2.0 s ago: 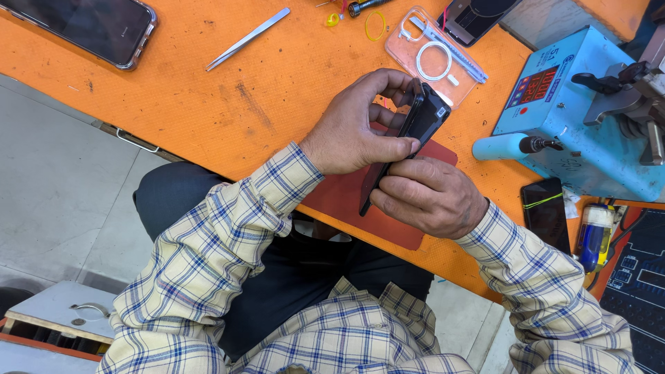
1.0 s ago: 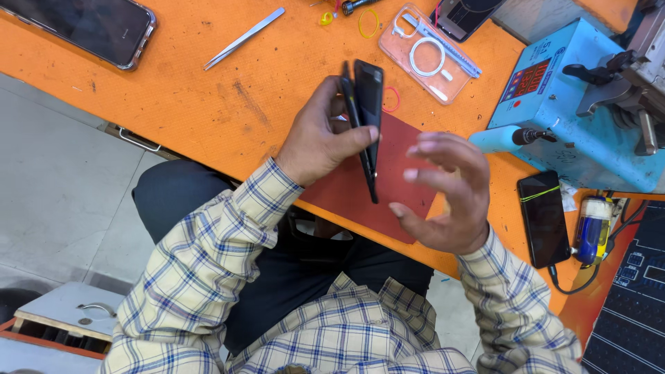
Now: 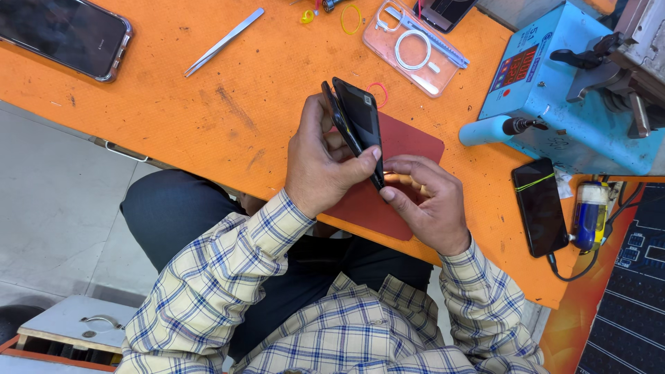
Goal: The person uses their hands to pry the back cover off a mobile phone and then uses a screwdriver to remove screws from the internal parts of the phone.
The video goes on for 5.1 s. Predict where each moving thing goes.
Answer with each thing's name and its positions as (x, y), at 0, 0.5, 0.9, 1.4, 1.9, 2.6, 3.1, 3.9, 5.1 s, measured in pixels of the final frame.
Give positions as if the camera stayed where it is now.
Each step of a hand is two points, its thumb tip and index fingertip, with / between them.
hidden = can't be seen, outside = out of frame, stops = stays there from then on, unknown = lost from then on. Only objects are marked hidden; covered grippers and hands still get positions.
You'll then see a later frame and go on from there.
blue-gray phone back cover: (362, 125) (360, 127) (359, 128) (351, 126) (350, 128) (350, 130) (350, 131) (347, 131) (347, 135)
left hand: (374, 149)/(346, 104) (373, 150)/(345, 104) (373, 151)/(345, 102) (372, 165)/(328, 101) (374, 164)/(334, 108) stops
right hand: (384, 189)/(386, 168) (386, 180)/(388, 174) (385, 178)/(388, 177) (385, 180)/(384, 173) (387, 182)/(387, 171) (388, 176)/(390, 175) (386, 178)/(390, 176) (387, 184)/(384, 175) (387, 179)/(390, 175)

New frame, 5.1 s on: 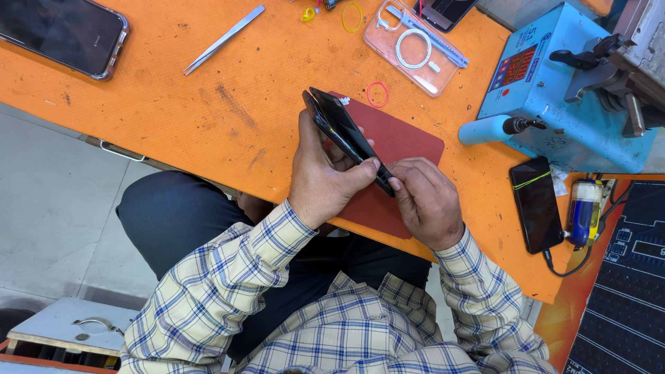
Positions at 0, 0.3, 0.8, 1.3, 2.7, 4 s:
black smartphone body: (344, 142) (344, 143) (346, 151) (342, 153) (341, 166) (352, 164)
blue-gray phone back cover: (349, 132) (350, 133) (355, 143) (357, 141) (362, 156) (383, 140)
left hand: (373, 163)/(335, 109) (373, 163)/(336, 114) (375, 176)/(347, 114) (372, 178)/(338, 113) (365, 192)/(359, 121) (361, 179)/(362, 179)
right hand: (390, 177)/(393, 173) (391, 176)/(396, 173) (368, 200)/(384, 163) (386, 175)/(388, 168) (389, 190)/(383, 156) (391, 160)/(391, 154)

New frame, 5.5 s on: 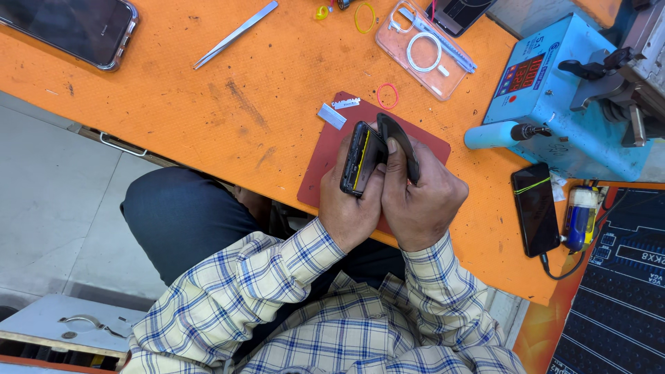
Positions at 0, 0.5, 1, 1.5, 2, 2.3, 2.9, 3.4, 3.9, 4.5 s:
black smartphone body: (366, 164) (361, 165) (366, 166) (359, 161) (361, 163) (361, 163) (363, 164) (360, 160) (365, 163) (297, 123)
blue-gray phone back cover: (400, 148) (390, 153) (425, 138) (403, 169) (429, 134) (445, 135) (469, 135) (486, 140) (562, 167) (422, 164)
left hand: (378, 167)/(367, 127) (374, 167)/(360, 122) (375, 167)/(373, 128) (373, 164)/(362, 123) (378, 163)/(376, 131) (380, 163)/(376, 131) (381, 163)/(375, 133) (376, 160)/(367, 130) (384, 167)/(386, 125) (305, 112)/(301, 73)
right hand: (393, 141)/(398, 134) (393, 149)/(401, 138) (411, 142)/(410, 142) (392, 168)/(397, 142) (411, 153)/(408, 145) (419, 153)/(411, 148) (435, 152)/(420, 145) (454, 155)/(444, 143) (513, 183)/(499, 163) (418, 176)/(430, 152)

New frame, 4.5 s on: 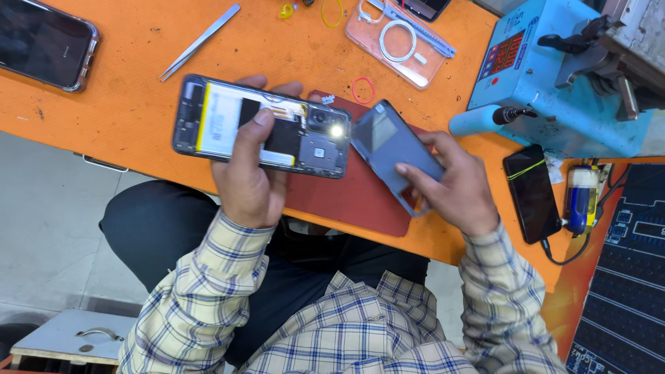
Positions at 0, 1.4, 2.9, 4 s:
black smartphone body: (262, 127) (359, 154) (358, 163) (346, 185)
blue-gray phone back cover: (398, 156) (393, 117) stops
left hand: (265, 115)/(261, 76) (316, 136)/(346, 111) (328, 140)/(351, 121) (324, 214)/(337, 146)
right hand: (401, 168)/(414, 142) (363, 194)/(418, 118) (367, 208)/(397, 146) (389, 226)/(412, 149)

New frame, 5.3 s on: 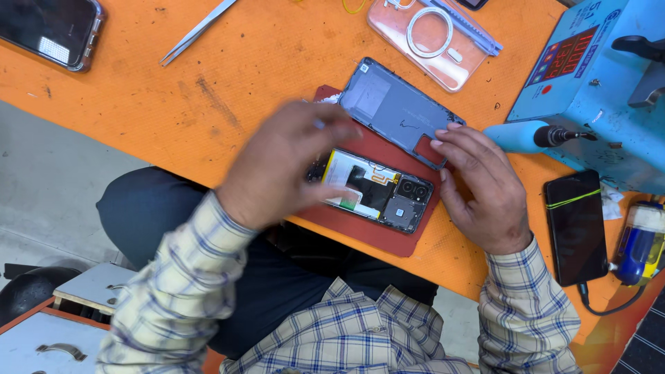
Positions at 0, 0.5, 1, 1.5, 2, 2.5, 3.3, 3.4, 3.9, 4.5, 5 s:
black smartphone body: (366, 190) (377, 179) (384, 177) (357, 163) (396, 192) stops
small black screwdriver: hidden hidden hidden (237, 38) (398, 152) hidden hidden hidden hidden hidden hidden
right hand: (442, 170)/(437, 142) (420, 212)/(441, 161) (418, 231)/(437, 161) (392, 226)/(415, 148) (434, 170)/(437, 144) (429, 155)/(433, 144) (431, 152)/(435, 139) (429, 149)/(437, 136) (417, 156)/(433, 98) (427, 155)/(440, 102) (431, 157)/(435, 113)

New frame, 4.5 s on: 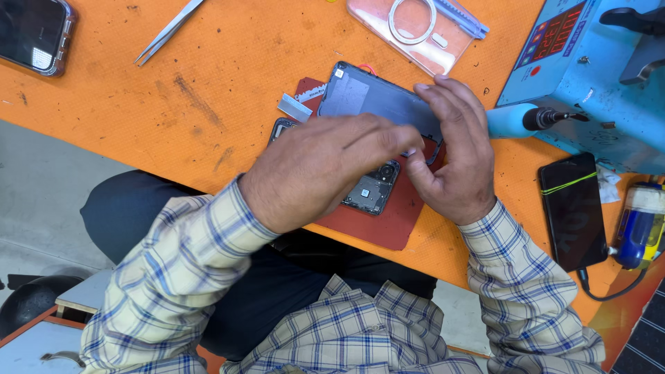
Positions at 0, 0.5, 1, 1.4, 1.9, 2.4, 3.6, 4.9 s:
blue-gray phone back cover: (381, 108) (389, 107) (394, 101) stops
small black screwdriver: hidden hidden (376, 141) (376, 129) (390, 151) hidden hidden hidden
left hand: (373, 165)/(411, 135) (386, 162)/(416, 125) (390, 159)/(398, 103) (397, 147)/(396, 91) (399, 167)/(415, 106) (398, 185)/(441, 148) (416, 159)/(422, 120) (413, 165)/(436, 128)
right hand: (415, 145)/(423, 89) (418, 147)/(418, 100) (414, 152)/(413, 108) (396, 147)/(404, 137) (399, 145)/(403, 134) (400, 146)/(400, 133) (414, 142)/(414, 130) (411, 144)/(412, 132)

